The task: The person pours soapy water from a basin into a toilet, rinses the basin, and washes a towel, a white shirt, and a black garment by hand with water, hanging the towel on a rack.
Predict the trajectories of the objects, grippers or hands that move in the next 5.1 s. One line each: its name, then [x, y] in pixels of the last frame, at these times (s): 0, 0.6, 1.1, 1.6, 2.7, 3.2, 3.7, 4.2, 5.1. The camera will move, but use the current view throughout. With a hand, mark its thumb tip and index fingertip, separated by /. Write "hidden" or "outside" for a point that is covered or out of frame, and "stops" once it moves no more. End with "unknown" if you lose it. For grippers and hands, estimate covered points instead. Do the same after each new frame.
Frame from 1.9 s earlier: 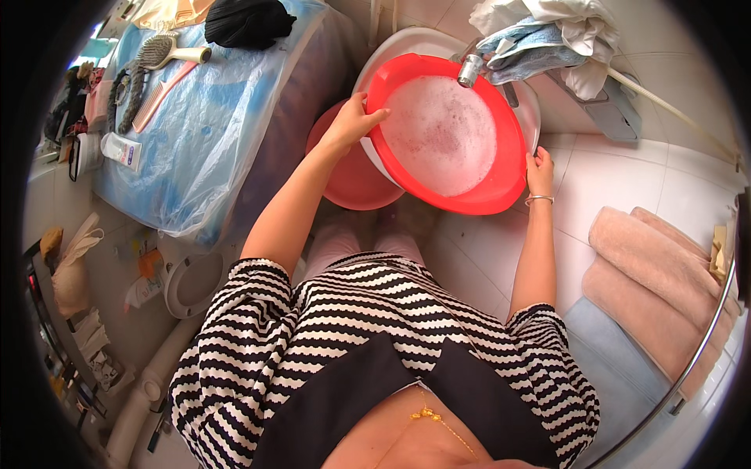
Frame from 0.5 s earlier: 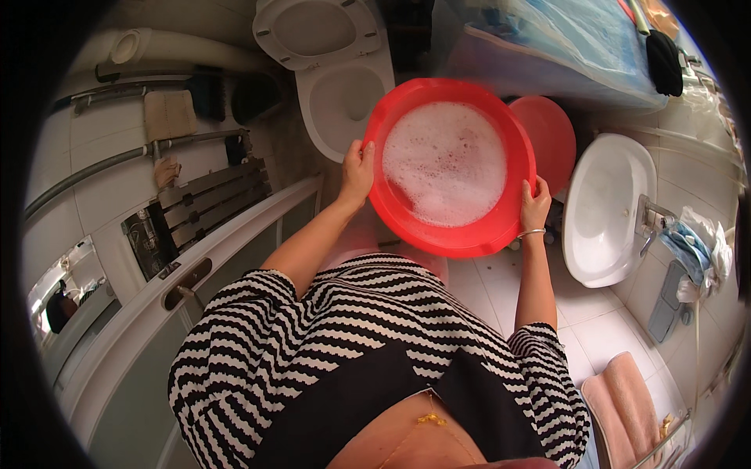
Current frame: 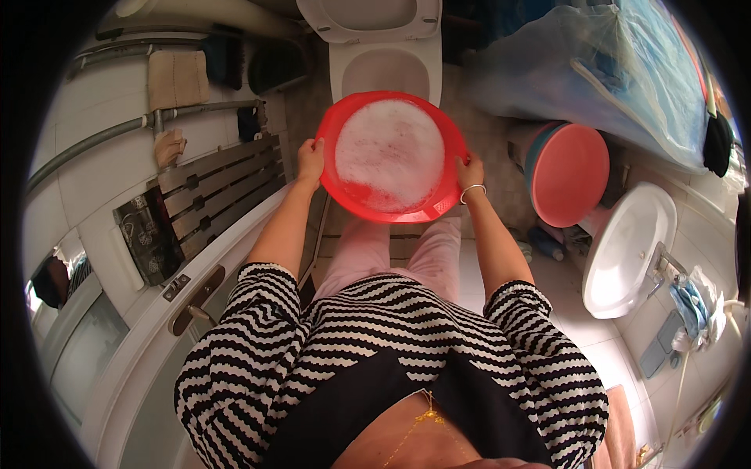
red plastic basin: [391, 157] [366, 155] [355, 145] [348, 137] [373, 137] [347, 127] [361, 110] [361, 104] [606, 237]
left hand: [322, 137]/[325, 145] [303, 129]/[307, 135] [298, 108]/[300, 114] [296, 95]/[292, 101] [307, 123]/[305, 126] [307, 68]/[309, 72] [387, 31]/[383, 33] [373, 33]/[375, 33] [618, 204]/[622, 191]
right hand: [456, 156]/[464, 150] [429, 156]/[435, 150] [415, 160]/[417, 151] [410, 155]/[412, 149] [439, 149]/[448, 135] [402, 154]/[398, 154] [396, 157]/[396, 161] [391, 154]/[388, 158] [586, 295]/[594, 288]

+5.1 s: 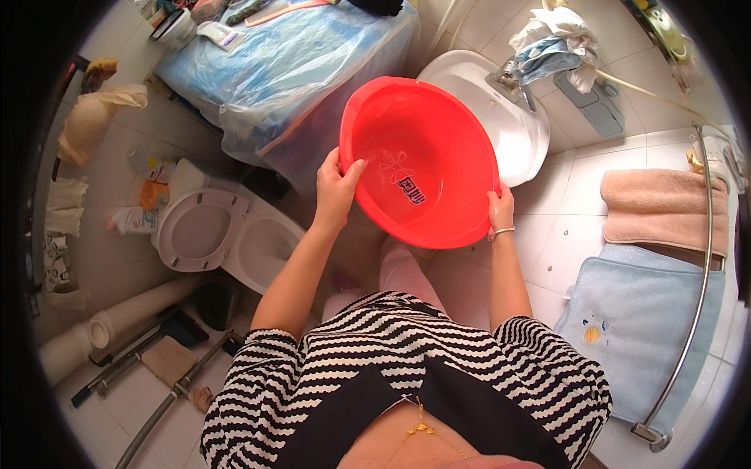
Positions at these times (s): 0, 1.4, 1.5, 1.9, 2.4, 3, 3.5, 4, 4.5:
red plastic basin: [419, 162] [478, 120] [478, 120] [478, 120] [478, 120] [484, 129] [487, 144] [492, 157] [463, 117]
left hand: [361, 159]/[359, 147] [524, 110]/[527, 111] [524, 111]/[527, 112] [527, 106]/[531, 106] [529, 104]/[532, 103] [437, 77]/[433, 70] [439, 85]/[436, 88] [439, 102]/[436, 105] [429, 61]/[423, 52]
right hand: [491, 191]/[492, 178] [537, 120]/[531, 118] [539, 121]/[531, 119] [542, 113]/[535, 111] [540, 112]/[534, 109] [542, 155]/[540, 148] [555, 166]/[546, 159] [567, 173]/[556, 169] [515, 152]/[516, 143]

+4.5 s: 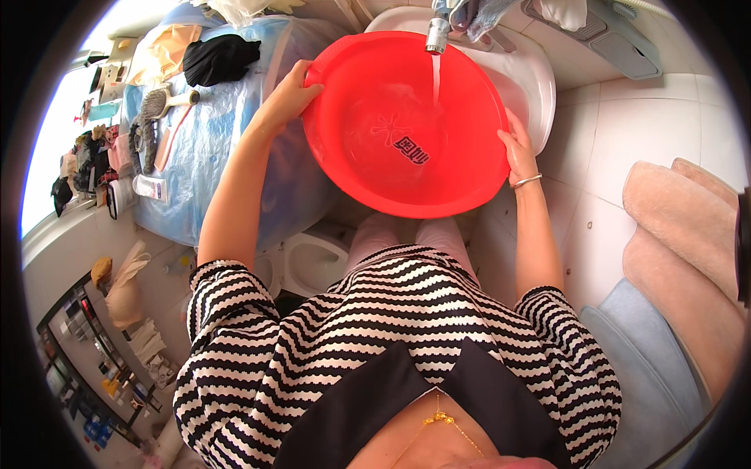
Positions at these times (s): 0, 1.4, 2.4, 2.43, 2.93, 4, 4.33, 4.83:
red plastic basin: [406, 124] [385, 121] [436, 109] [439, 109] [449, 108] [434, 107] stops
white shirt: outside outside outside outside outside hidden [410, 41] [429, 145]
light blue towel: [479, 15] [479, 15] [479, 15] [479, 15] [479, 15] outside outside outside
left hand: [323, 85]/[319, 69] [327, 10]/[338, 14] [350, 86]/[340, 72] [352, 85]/[342, 73] [378, 68]/[355, 44] unknown
right hand: [500, 129]/[501, 109] [456, 148]/[446, 142] [516, 102]/[518, 88] [518, 101]/[520, 86] [527, 87]/[531, 74] outside [541, 9]/outside [539, 9]/outside

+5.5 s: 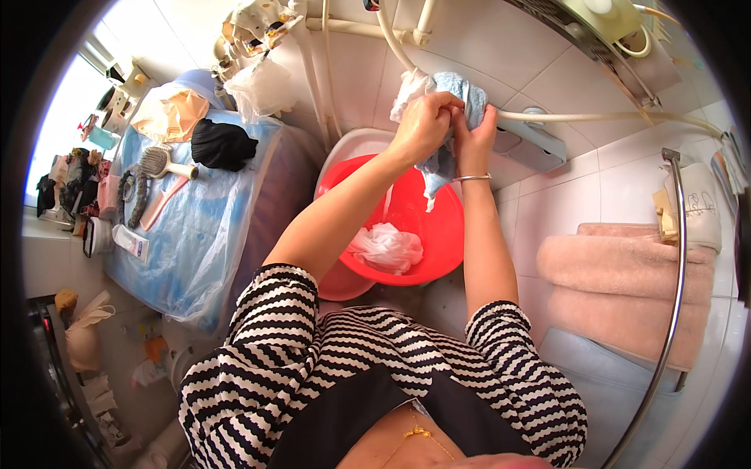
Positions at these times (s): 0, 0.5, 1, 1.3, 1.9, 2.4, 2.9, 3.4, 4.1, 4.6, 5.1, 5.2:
light blue towel: [453, 123] [464, 123] [473, 116] [528, 135] [396, 207] [398, 210] [418, 204] [411, 187] [446, 153] [429, 156] [409, 160] [410, 168]
small white cloth: [412, 91] [412, 84] [389, 68] [399, 99] stops
left hand: [443, 111]/[456, 103] [382, 67]/[393, 57] [414, 99]/[438, 79] [430, 108]/[449, 113] [364, 198]/[371, 186] [419, 239]/[409, 216] [417, 179]/[421, 180] [431, 176]/[433, 154] [393, 73]/[406, 72] unknown
right hand: [458, 109]/[476, 105] [489, 111]/[494, 105] [502, 107]/[508, 96] [558, 144]/[559, 117] [416, 208]/[416, 196] [428, 193]/[425, 185] [463, 199]/[460, 191] [450, 161]/[455, 149] [537, 136]/[543, 104] unknown

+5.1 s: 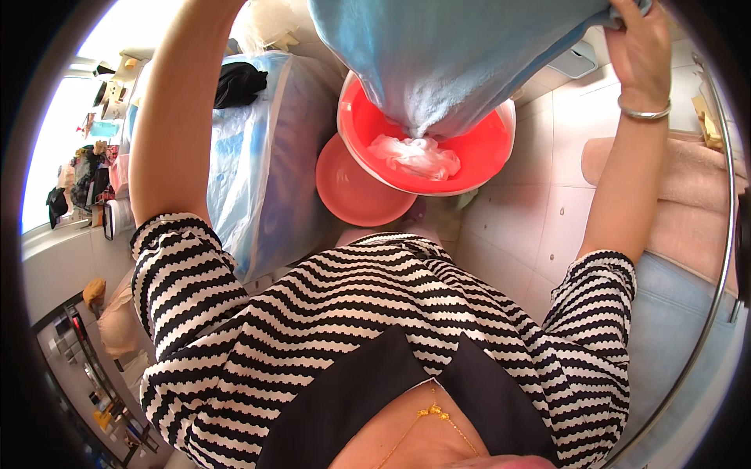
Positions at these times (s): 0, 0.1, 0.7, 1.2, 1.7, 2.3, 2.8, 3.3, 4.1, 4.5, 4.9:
light blue towel: [440, 56] [442, 72] [416, 130] [422, 129] [423, 128] [425, 122] [424, 123] [429, 117] [474, 61] [428, 116] [405, 117]
left hand: outside [406, 25]/[414, 13] [418, 142]/[422, 128] [410, 119]/[405, 119] [417, 144]/[419, 131] [413, 103]/[415, 105] [413, 141]/[419, 128] [439, 132]/[436, 121] [497, 8]/[501, 10] [416, 97]/[423, 109] [416, 99]/[431, 100]

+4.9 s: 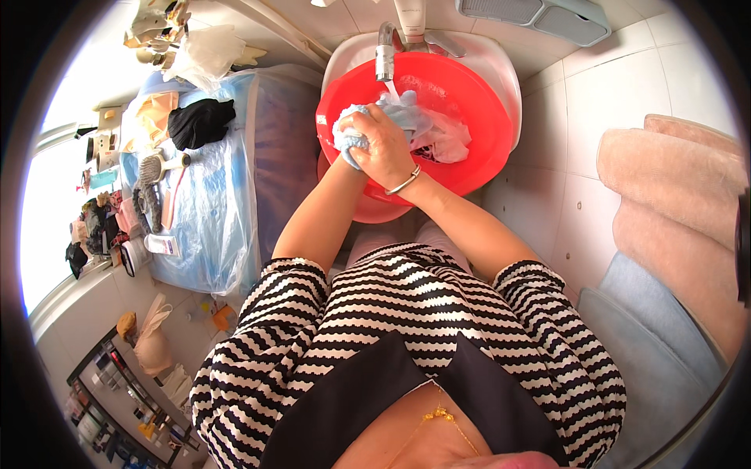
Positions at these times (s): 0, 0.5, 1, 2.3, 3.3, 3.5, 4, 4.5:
light blue towel: [375, 123] [410, 106] [417, 109] [424, 132] [434, 115] [439, 115] [427, 107] [436, 115]
left hand: [389, 95]/[406, 92] [393, 115]/[390, 90] [409, 127]/[405, 116] [429, 81]/[454, 94] [391, 107]/[428, 99] [418, 96]/[449, 112] [439, 117]/[417, 111] [412, 99]/[438, 102]
right hand: [355, 147]/[347, 126] [440, 98]/[441, 79] [437, 114]/[434, 110] [422, 189]/[410, 185] [443, 66]/[416, 77] [433, 66]/[419, 81] [410, 84]/[409, 86] [452, 71]/[441, 72]

